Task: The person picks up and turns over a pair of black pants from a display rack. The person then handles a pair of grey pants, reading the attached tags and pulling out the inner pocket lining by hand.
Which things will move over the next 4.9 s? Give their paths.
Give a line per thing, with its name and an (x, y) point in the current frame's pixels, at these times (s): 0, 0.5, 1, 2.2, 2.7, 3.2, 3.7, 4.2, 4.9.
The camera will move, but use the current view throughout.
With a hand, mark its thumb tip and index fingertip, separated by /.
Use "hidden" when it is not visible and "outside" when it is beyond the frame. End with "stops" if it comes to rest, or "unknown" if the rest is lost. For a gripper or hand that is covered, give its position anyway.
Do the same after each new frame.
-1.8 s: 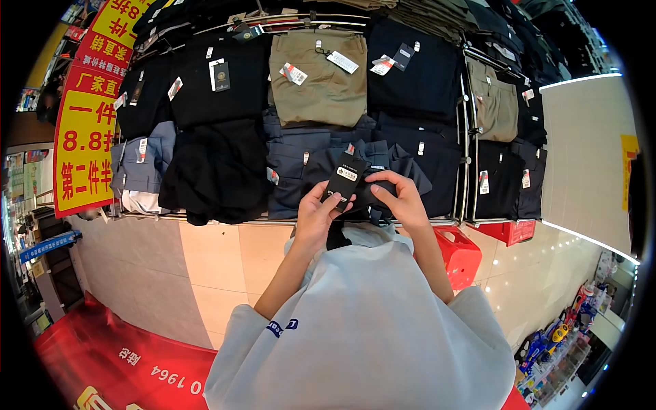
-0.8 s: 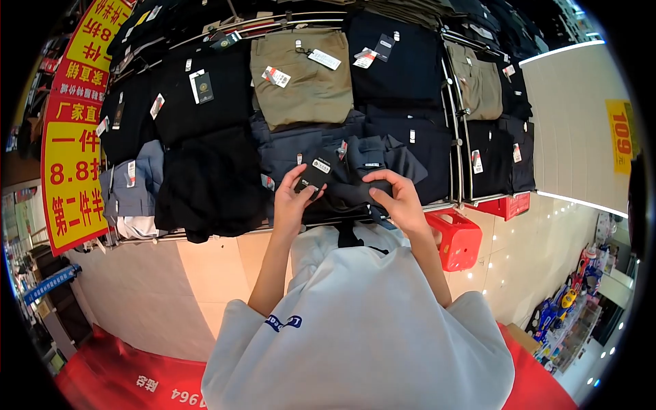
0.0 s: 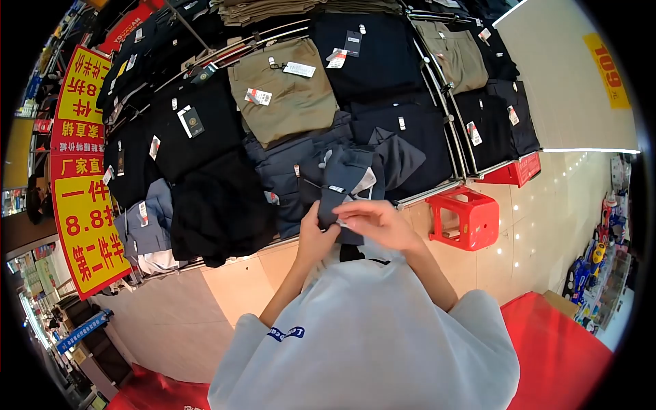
dark grey pants: (357, 178) (345, 192) (345, 190) (346, 182) (347, 176) (347, 177) (356, 178) (350, 173) (347, 173)
left hand: (338, 224)/(336, 207) (342, 263)/(362, 248) (319, 238)/(318, 224) (302, 188)/(309, 178) (293, 187)/(297, 176) (309, 196)/(308, 187) (345, 210)/(343, 196) (335, 200)/(327, 200) (343, 205)/(339, 206)
right hand: (351, 223)/(339, 211) (377, 183)/(356, 184) (368, 180)/(339, 178) (364, 182)/(345, 172) (369, 171)/(346, 168) (370, 179)/(352, 168) (380, 178)/(361, 167) (346, 197)/(347, 180) (355, 193)/(356, 185)

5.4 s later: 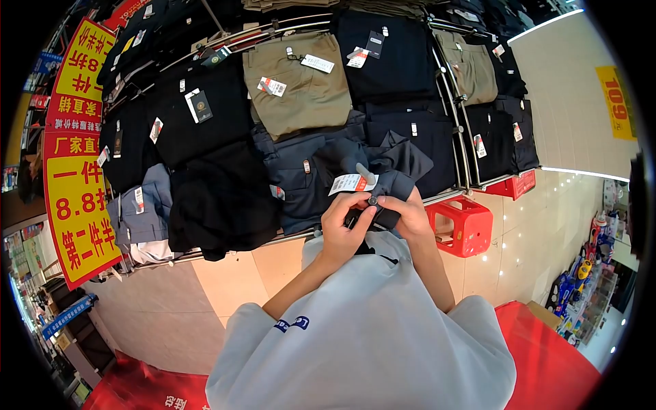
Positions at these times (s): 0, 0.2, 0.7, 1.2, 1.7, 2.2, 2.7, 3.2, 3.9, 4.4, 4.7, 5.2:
left hand: (372, 210)/(365, 196) (373, 208)/(367, 195) (366, 203)/(360, 199) (366, 200)/(360, 199) (363, 201)/(359, 199) (364, 203)/(359, 199) (365, 202)/(360, 200) (365, 203)/(360, 200) (361, 202)/(360, 196) (367, 203)/(363, 192) (362, 201)/(356, 191) (358, 199)/(351, 190)

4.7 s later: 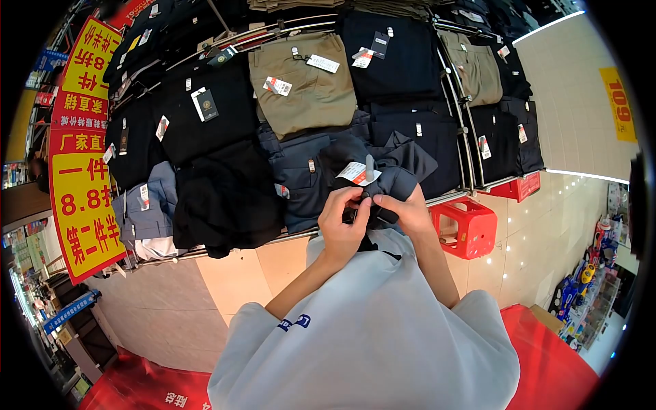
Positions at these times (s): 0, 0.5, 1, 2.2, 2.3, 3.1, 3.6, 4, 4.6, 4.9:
left hand: (366, 200)/(359, 190) (361, 198)/(355, 189) (363, 201)/(355, 192) (357, 199)/(350, 190) (355, 200)/(348, 191) (375, 204)/(380, 185) (371, 201)/(372, 192) (360, 192)/(359, 184) (382, 203)/(375, 190) (380, 201)/(372, 190)
right hand: (377, 199)/(382, 190) (377, 201)/(381, 189) (377, 200)/(384, 193) (394, 180)/(382, 177) (411, 170)/(383, 167) (446, 165)/(391, 153) (430, 169)/(391, 158) (379, 201)/(376, 197) (389, 192)/(385, 191) (386, 193)/(382, 193)

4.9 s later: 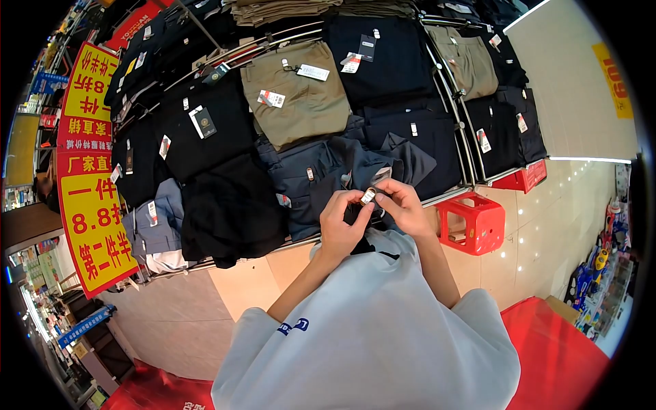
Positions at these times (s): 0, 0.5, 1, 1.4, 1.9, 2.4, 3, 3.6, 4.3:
dark grey pants: (369, 171) (367, 172) (367, 174) (371, 173) (379, 175) (388, 175) (399, 174) (405, 173) (407, 171)
left hand: (370, 205)/(361, 195) (366, 203)/(359, 195) (365, 204)/(359, 194) (361, 203)/(360, 196) (368, 208)/(369, 197) (380, 207)/(380, 198) (395, 211)/(398, 195) (410, 217)/(414, 190) (412, 215)/(413, 190)
right hand: (376, 197)/(372, 197) (373, 200)/(368, 200) (372, 201)/(368, 200) (370, 204)/(372, 201) (378, 208)/(380, 203) (390, 208)/(390, 205) (411, 202)/(411, 194) (420, 196)/(419, 189) (421, 195)/(418, 184)

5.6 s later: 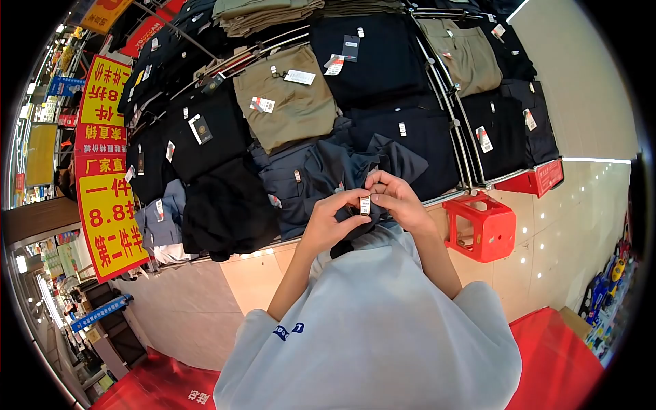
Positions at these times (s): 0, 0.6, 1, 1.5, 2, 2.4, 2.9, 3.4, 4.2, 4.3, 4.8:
dark grey pants: (361, 173) (357, 173) (354, 175) (352, 176) (349, 178) (347, 181) (347, 181) (342, 186) (314, 194) (304, 198) (309, 203)
left hand: (367, 219)/(367, 194) (364, 221)/(361, 194) (361, 223)/(356, 195) (359, 223)/(356, 197) (358, 225)/(353, 200) (358, 230)/(353, 205) (358, 234)/(353, 205) (337, 212)/(327, 203) (266, 195)/(277, 188) (261, 197)/(272, 191) (253, 200)/(264, 193)
right hand: (372, 197)/(368, 188) (369, 198)/(365, 188) (365, 200)/(361, 190) (363, 201)/(359, 191) (360, 203)/(356, 194) (357, 207)/(353, 199) (358, 209)/(353, 201) (360, 183)/(362, 177) (335, 201)/(341, 168) (338, 204)/(343, 167) (326, 207)/(322, 196)

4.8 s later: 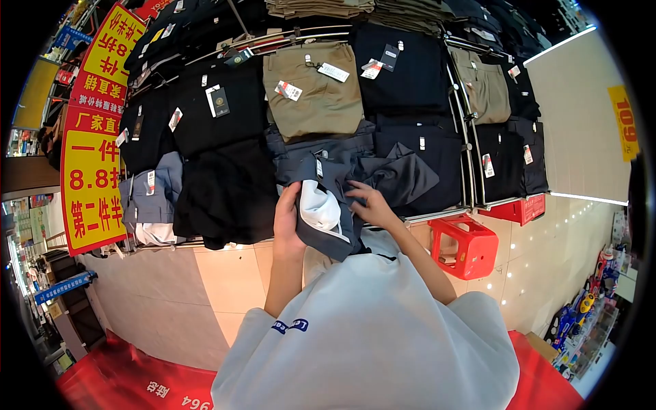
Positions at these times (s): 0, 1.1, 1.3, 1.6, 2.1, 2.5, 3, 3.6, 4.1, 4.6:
dark grey pants: (343, 197) (353, 188) (354, 189) (366, 186) (374, 187) (376, 190) (376, 192) (376, 187) (363, 189) (361, 188)
left hand: (293, 183)/(307, 177) (305, 187)/(300, 177) (303, 187)/(300, 181) (334, 202)/(337, 195) (374, 225)/(380, 224) (386, 239)/(392, 240) (383, 222)/(383, 210) (365, 225)/(362, 221) (345, 227)/(351, 216) (346, 228)/(343, 213)
right hand: (352, 205)/(348, 192) (413, 180)/(405, 187) (401, 188)/(406, 197) (394, 200)/(396, 194) (374, 214)/(368, 201) (390, 201)/(377, 190) (397, 211)/(377, 190) (405, 182)/(390, 174) (351, 231)/(343, 207) (333, 236)/(330, 213)

